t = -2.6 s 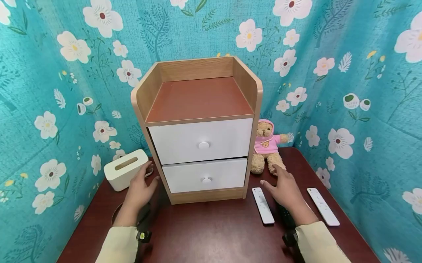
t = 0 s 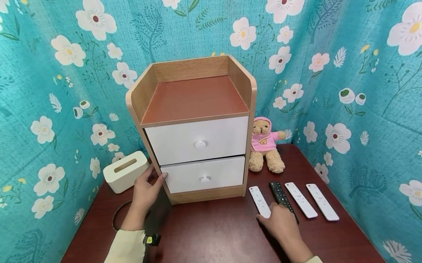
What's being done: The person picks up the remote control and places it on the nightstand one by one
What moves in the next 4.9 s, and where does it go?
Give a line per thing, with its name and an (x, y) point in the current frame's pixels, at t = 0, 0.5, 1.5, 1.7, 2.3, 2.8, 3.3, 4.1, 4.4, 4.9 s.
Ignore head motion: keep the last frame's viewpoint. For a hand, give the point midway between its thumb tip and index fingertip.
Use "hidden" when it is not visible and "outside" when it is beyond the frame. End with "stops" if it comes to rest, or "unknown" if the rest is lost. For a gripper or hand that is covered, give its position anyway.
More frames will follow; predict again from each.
white remote control: (260, 202) (264, 197) (281, 175) (279, 169) (263, 154) (235, 134) (208, 118) (186, 107) (177, 107) (169, 107)
right hand: (269, 216) (273, 207) (292, 186) (290, 181) (276, 165) (247, 143) (216, 125) (189, 112) (180, 113) (166, 114)

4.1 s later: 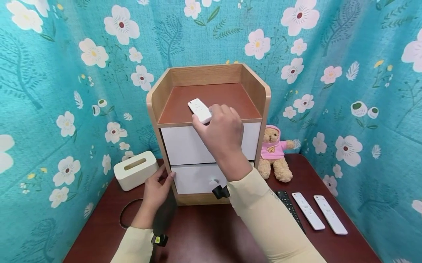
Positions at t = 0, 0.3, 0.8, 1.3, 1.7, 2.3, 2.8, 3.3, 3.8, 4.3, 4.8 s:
white remote control: (200, 110) (191, 109) (183, 109) (179, 109) stops
right hand: (205, 115) (196, 115) (184, 115) (178, 118) (183, 121) (258, 167) (302, 208) (300, 225) (299, 231) (300, 233) (301, 219)

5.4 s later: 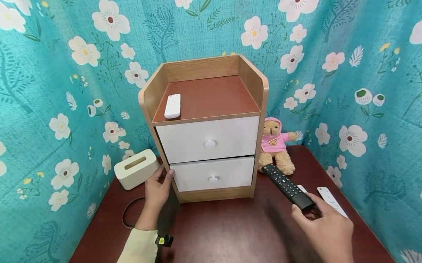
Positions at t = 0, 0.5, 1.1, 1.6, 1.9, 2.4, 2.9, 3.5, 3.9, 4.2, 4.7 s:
black remote control: (288, 187) (278, 170) (242, 142) (223, 118) (213, 112) (205, 107) (199, 105) stops
right hand: (302, 202) (296, 188) (262, 158) (238, 132) (224, 121) (207, 115) (199, 114) (198, 113) (200, 115) (221, 143) (288, 180)

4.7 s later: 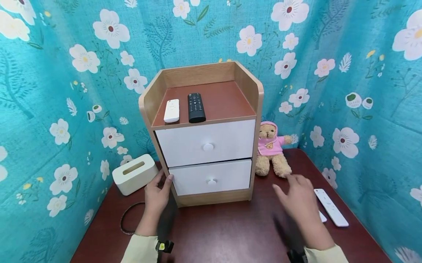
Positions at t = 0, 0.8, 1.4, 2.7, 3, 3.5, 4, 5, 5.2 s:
white remote control: (322, 216) (308, 203) (308, 203) (307, 166) (291, 151) (243, 119) (228, 109) (221, 106) (221, 105)
right hand: (285, 181) (320, 213) (319, 218) (318, 181) (302, 165) (253, 127) (235, 111) (226, 110) (226, 110)

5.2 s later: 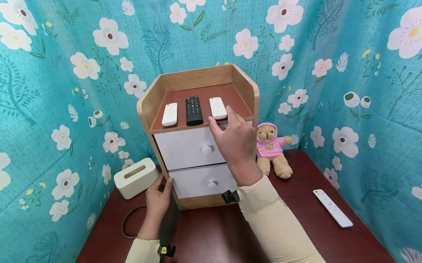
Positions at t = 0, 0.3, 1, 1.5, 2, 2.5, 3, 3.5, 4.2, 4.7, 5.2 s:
white remote control: (332, 207) (332, 207) (332, 207) (332, 207) (331, 208) (332, 208) (326, 203) (313, 176) (263, 128) (240, 108) (239, 107)
right hand: (222, 112) (222, 112) (288, 160) (337, 203) (349, 224) (347, 229) (339, 215) (328, 191) (276, 143) (246, 115) (240, 114)

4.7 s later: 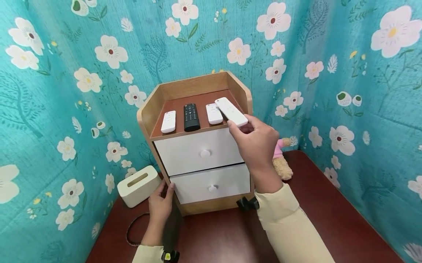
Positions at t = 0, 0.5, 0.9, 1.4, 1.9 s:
right hand: (239, 118) (234, 117) (234, 117) (242, 131) (259, 157)

